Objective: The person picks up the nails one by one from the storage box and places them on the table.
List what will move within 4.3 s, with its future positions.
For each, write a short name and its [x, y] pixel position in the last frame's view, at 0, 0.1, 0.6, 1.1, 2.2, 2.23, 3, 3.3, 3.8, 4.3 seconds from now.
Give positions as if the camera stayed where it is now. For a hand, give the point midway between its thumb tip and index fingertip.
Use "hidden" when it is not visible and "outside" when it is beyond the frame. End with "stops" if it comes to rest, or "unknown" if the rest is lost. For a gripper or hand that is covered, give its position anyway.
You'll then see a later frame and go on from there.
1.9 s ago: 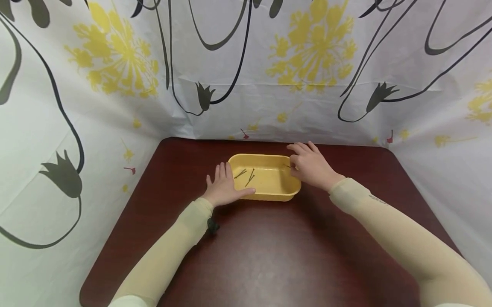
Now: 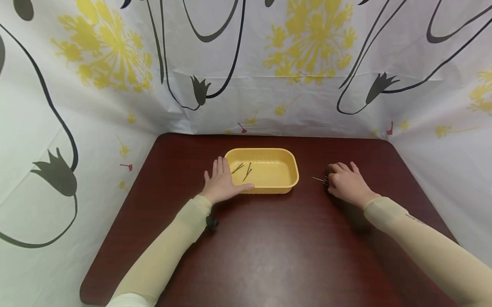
thin metal nail: [318, 179] [318, 179] [318, 181] hidden [333, 184] stops
right hand: [337, 187] [337, 187] [334, 183] [319, 165] [293, 170] stops

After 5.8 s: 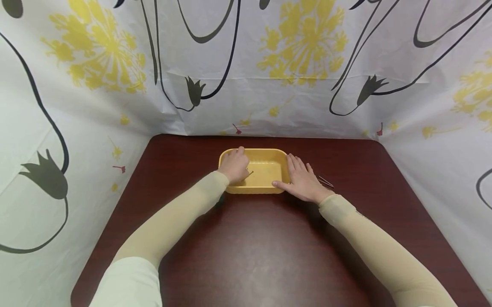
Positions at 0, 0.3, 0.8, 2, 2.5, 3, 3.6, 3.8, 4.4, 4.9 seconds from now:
left hand: [249, 172] [246, 168] [239, 165] [205, 171] [198, 182] [197, 184] [200, 174] [201, 169] [214, 153] [237, 155]

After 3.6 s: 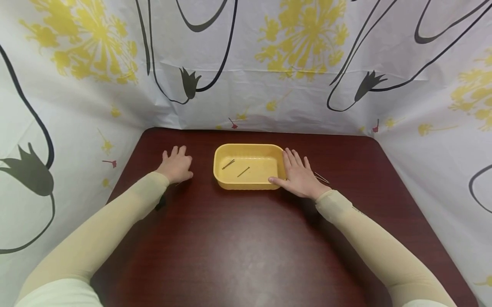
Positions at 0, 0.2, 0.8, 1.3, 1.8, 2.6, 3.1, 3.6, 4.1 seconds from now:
left hand: [195, 170] [195, 164] [209, 148] [234, 150] [241, 158] [249, 166] stops

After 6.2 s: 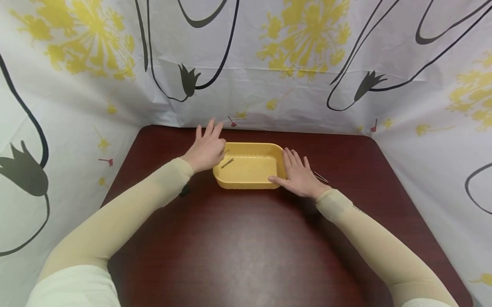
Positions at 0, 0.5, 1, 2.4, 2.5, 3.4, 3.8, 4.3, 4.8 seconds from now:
thin metal nail: [227, 152] [208, 151] [197, 171] [190, 181] [189, 182] [189, 182] [189, 182] hidden hidden
left hand: [226, 153] [207, 155] [199, 173] [198, 176] [201, 172] [211, 143] [221, 132] [238, 141] [241, 155]

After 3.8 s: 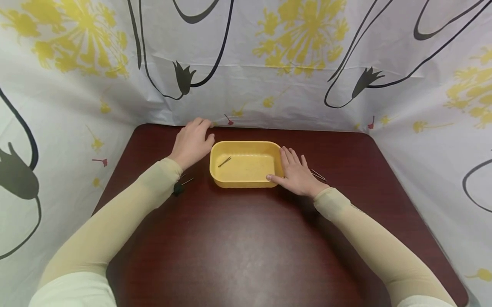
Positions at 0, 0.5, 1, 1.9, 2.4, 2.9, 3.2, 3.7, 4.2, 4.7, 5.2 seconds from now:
left hand: [218, 131] [235, 140] [239, 154] [230, 160] [230, 161] [232, 162] [232, 162] [233, 160] [230, 161] [222, 151] [200, 160]

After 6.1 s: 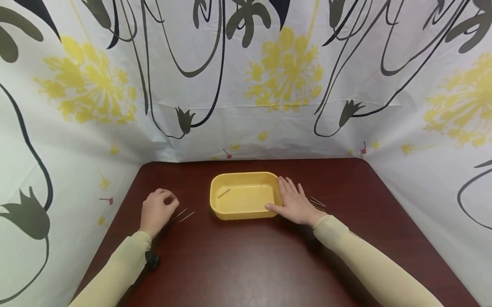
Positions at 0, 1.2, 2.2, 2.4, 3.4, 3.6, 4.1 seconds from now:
thin metal nail: [175, 200] [182, 208] [181, 209] [181, 209] hidden hidden hidden
left hand: [181, 200] [178, 207] [193, 184] [204, 179] [232, 179] [230, 184] [229, 187]

